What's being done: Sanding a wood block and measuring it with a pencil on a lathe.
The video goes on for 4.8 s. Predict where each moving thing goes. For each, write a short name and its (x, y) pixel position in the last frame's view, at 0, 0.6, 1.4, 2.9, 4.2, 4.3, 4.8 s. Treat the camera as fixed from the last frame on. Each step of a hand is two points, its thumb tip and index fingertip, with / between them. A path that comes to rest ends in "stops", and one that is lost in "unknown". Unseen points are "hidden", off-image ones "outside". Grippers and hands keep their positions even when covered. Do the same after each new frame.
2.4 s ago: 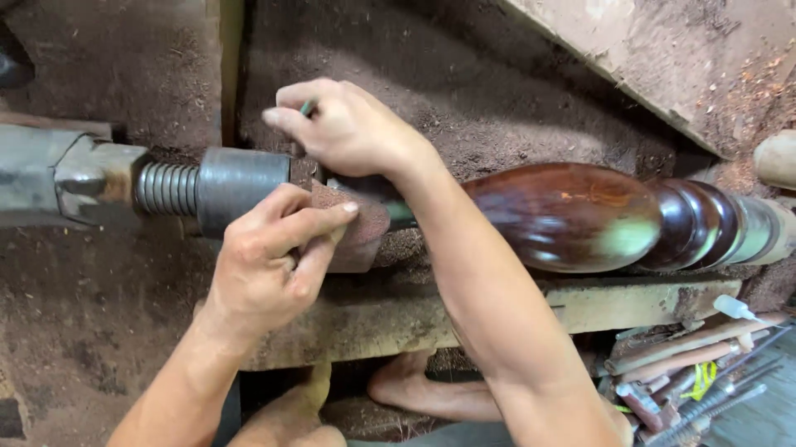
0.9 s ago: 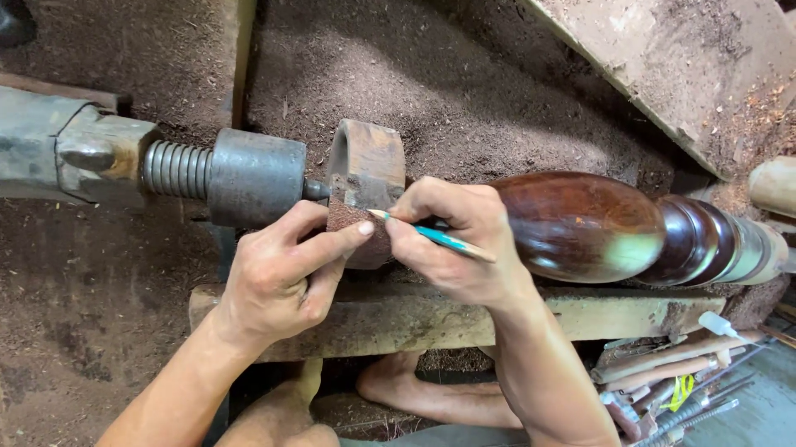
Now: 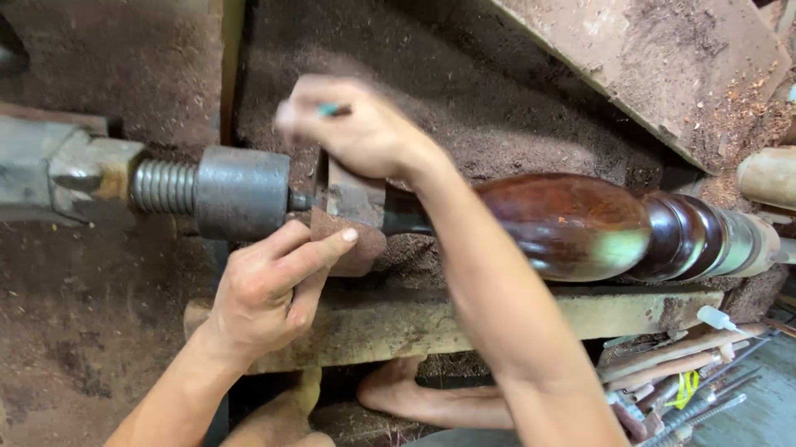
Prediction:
teal pencil: (330, 110) (352, 152) (466, 201) (453, 193) (399, 292) (399, 293) (385, 288)
petal-shaped sandpaper piece: (348, 240) (246, 258) (385, 202) (368, 206) stops
glossy turned wooden vase: (535, 226) (506, 226) (517, 227) stops
left hand: (324, 258)/(349, 229) (220, 242)/(231, 214) (346, 173)/(325, 194) (338, 210)/(329, 223) (366, 206)/(338, 196) stops
right hand: (295, 112)/(296, 124) (304, 138)/(309, 148) (409, 211)/(438, 188) (388, 216)/(420, 175) (370, 270)/(391, 268) (367, 273)/(390, 268) (354, 263)/(374, 262)

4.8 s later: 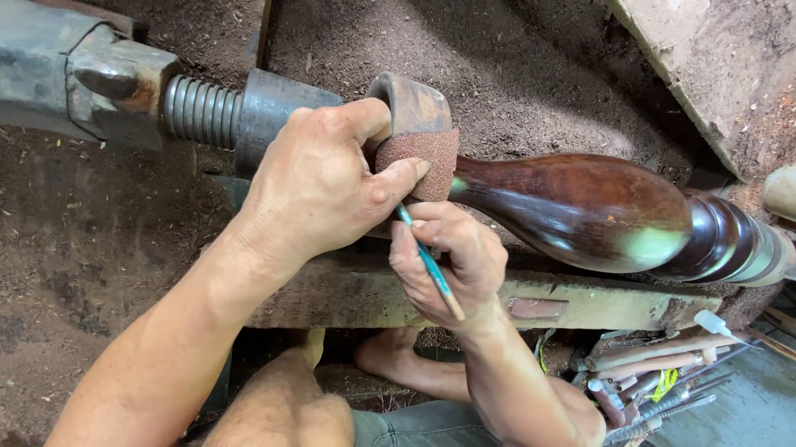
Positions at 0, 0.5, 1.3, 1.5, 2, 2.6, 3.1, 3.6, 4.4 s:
teal pencil: (429, 262) (435, 260) (383, 37) (385, 61) (529, 192) (505, 193) (480, 191) (509, 178) (590, 140)
petal-shaped sandpaper piece: (422, 161) (422, 159) (423, 166) (414, 186) (414, 196) (415, 201) (400, 199) (413, 200) (384, 154)
glossy turned wooden vase: (572, 210) (572, 210) (610, 213) (597, 213) (617, 216) stops
left hand: (417, 164)/(380, 149) (418, 162)/(376, 154) (416, 174)/(383, 170) (406, 194)/(378, 187) (407, 204)/(381, 188) (408, 210)/(388, 193) (403, 210)/(385, 197) (406, 210)/(387, 191) (360, 156)/(342, 143)
right hand: (395, 229)/(421, 231) (400, 221)/(424, 229) (333, 33)/(336, 64) (337, 44)/(342, 68) (493, 176)/(504, 171) (458, 182)/(477, 184) (438, 182)/(456, 181) (465, 178)/(483, 177) (475, 190)/(518, 138)

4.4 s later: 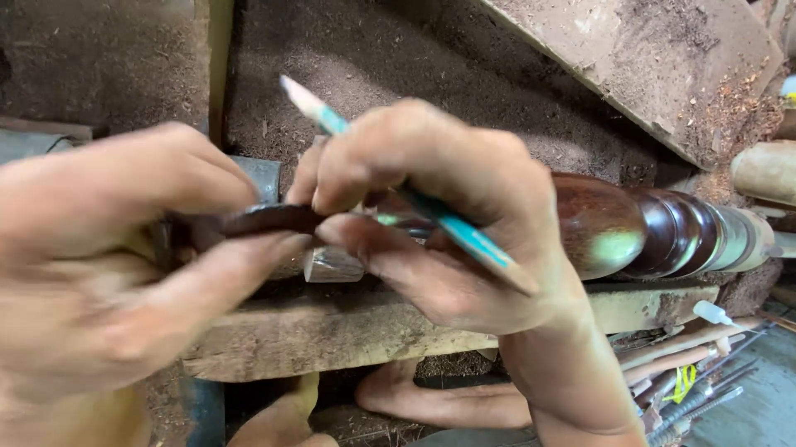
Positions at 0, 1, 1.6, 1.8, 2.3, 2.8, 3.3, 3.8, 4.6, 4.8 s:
teal pencil: (410, 189) (335, 113) (403, 114) (449, 180) (436, 195) (487, 205) (426, 271) (525, 176) (399, 127) (513, 149)
petal-shaped sandpaper piece: (267, 221) (169, 173) (333, 213) (338, 193) (346, 201) (349, 202) (345, 205) (337, 206) (348, 260) (348, 256)
glossy turned wooden vase: (575, 223) (513, 225) (515, 210) (515, 210) (515, 210) (515, 210) (515, 210) (515, 210) (528, 233) (533, 231)
left hand: (263, 220)/(247, 212) (154, 185)/(164, 212) (320, 223)/(315, 228) (322, 203)/(313, 214) (329, 208)/(317, 220) (334, 207)/(317, 216) (337, 209)/(311, 221) (331, 211)/(308, 225) (333, 270)/(324, 255) (333, 268)/(322, 255)
right hand: (335, 238)/(347, 199) (319, 138)/(319, 130) (358, 129)/(366, 117) (390, 187)/(424, 168) (375, 213)/(414, 186) (460, 194)/(452, 186) (398, 258)/(414, 257) (506, 139)/(489, 136) (350, 106)/(321, 117) (521, 127)/(473, 124)

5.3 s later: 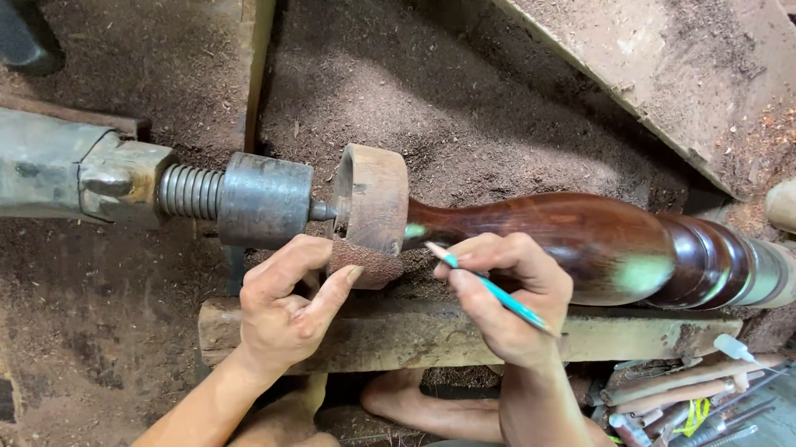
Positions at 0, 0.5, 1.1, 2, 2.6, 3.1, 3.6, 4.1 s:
teal pencil: (491, 288) (419, 281) (436, 289) outside outside (417, 437) (423, 396) (425, 386)
petal-shaped sandpaper piece: (366, 263) (344, 261) (344, 261) outside outside outside outside hidden
glossy turned wooden vase: (557, 243) (557, 243) (557, 243) (557, 243) (557, 243) (557, 243) (557, 243) (600, 277)
left hand: (352, 270)/(336, 257) (347, 271)/(333, 256) (344, 268)/(330, 251) (246, 375)/(241, 364) outside (363, 419)/(353, 393) (339, 425)/(316, 390) (497, 344)/(468, 320)
right hand: (458, 273)/(468, 263) (381, 263)/(396, 264) (404, 274)/(414, 277) outside/(390, 439) outside outside/(402, 422) (363, 424)/(412, 383) (375, 415)/(404, 375)

